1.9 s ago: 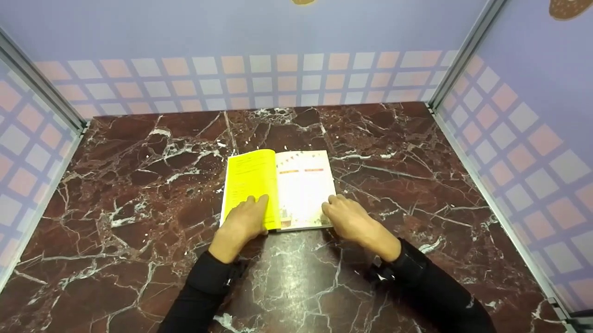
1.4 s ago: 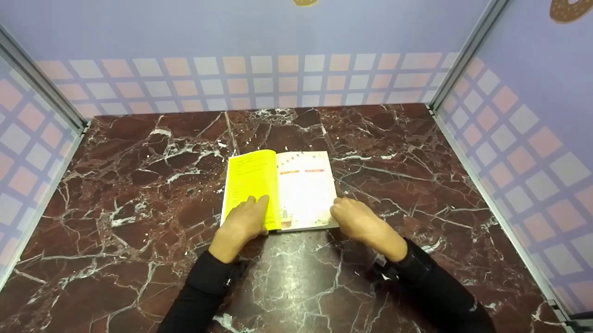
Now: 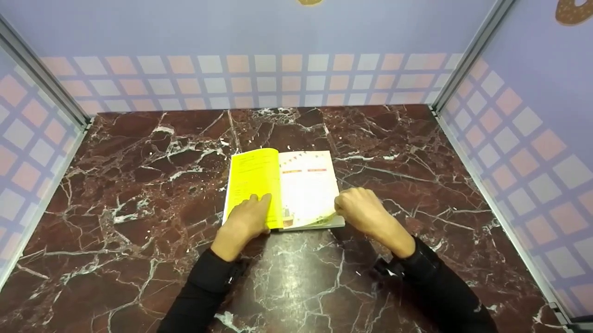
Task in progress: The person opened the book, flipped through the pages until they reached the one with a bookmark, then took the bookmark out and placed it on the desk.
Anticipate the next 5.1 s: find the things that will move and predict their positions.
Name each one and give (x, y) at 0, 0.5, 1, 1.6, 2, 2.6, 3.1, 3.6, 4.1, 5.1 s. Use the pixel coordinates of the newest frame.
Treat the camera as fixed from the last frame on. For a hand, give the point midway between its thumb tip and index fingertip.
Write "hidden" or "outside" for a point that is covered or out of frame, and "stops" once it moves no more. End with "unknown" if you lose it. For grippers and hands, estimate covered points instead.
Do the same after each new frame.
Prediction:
left hand: (266, 213) (266, 214) (265, 213) (266, 211) (267, 211) (265, 210) (264, 208) (262, 206) (261, 201) (245, 185)
right hand: (338, 209) (331, 206) (336, 201) (323, 194) (323, 185) (322, 195) (319, 198) (305, 196) (298, 198) (287, 214)

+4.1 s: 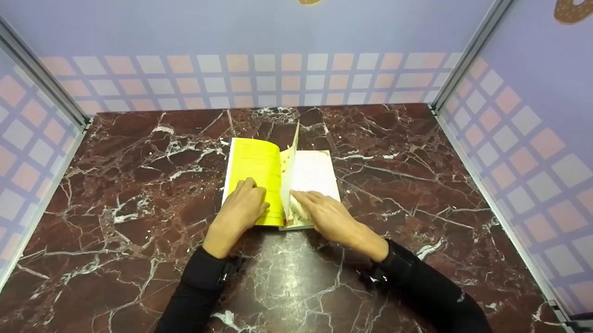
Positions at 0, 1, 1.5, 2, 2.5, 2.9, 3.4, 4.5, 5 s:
left hand: (261, 200) (245, 184) (245, 170) (282, 187) (266, 201) (260, 200) (261, 204) (262, 214) (262, 214)
right hand: (298, 197) (287, 213) (288, 215) (286, 216) (285, 215) (282, 217) (278, 224) (288, 221) (296, 220)

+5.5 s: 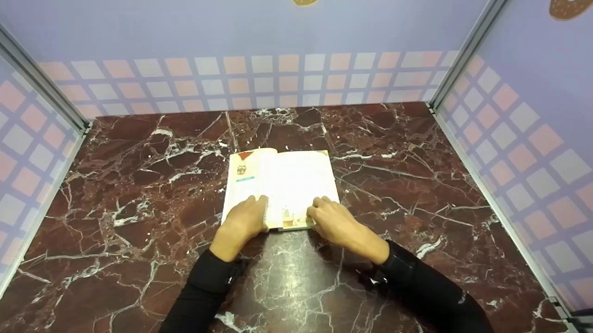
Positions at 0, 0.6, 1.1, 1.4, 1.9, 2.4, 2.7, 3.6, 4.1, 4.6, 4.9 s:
right hand: (311, 218) (329, 210) (338, 212) (342, 209) (343, 208) (344, 205) (342, 205) (331, 205) (326, 204) (322, 198) (321, 198)

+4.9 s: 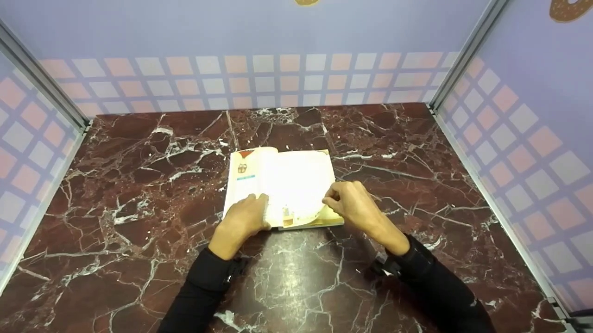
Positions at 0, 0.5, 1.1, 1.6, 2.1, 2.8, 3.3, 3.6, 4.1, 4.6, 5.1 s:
left hand: (263, 213) (265, 212) (266, 211) (261, 210) (254, 211) (250, 209) (246, 203) (244, 197) (241, 186) (270, 183) (268, 197)
right hand: (321, 197) (320, 182) (312, 183) (305, 187) (296, 189) (286, 194) (282, 202) (280, 207) (278, 209) stops

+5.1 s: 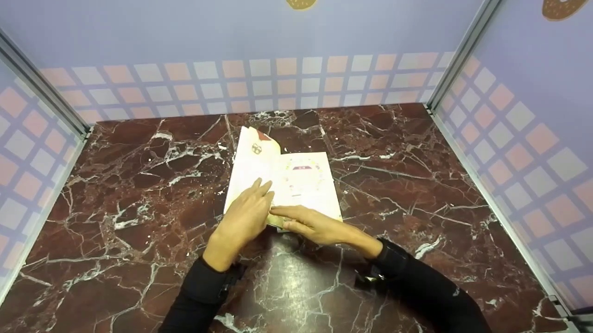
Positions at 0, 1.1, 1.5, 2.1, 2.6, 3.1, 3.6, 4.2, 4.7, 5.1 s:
left hand: (266, 199) (263, 211) (263, 218) stops
right hand: (274, 213) (276, 228) (276, 229) (284, 221) (288, 221) (290, 221) (301, 220) (326, 215) (335, 215) (344, 210)

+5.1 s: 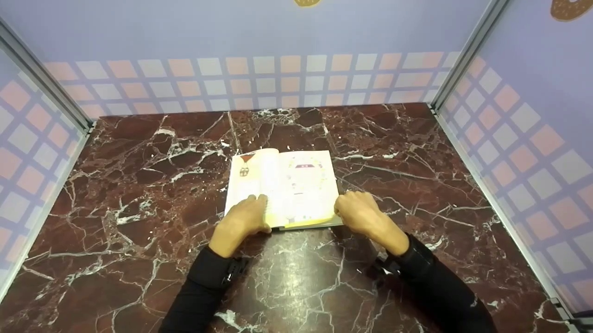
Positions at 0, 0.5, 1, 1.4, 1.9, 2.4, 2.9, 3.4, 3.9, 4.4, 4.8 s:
right hand: (346, 209) (343, 208) (338, 206) (330, 206) (322, 200) (325, 192) (323, 187) (316, 196) (308, 188) (304, 181) (297, 190)

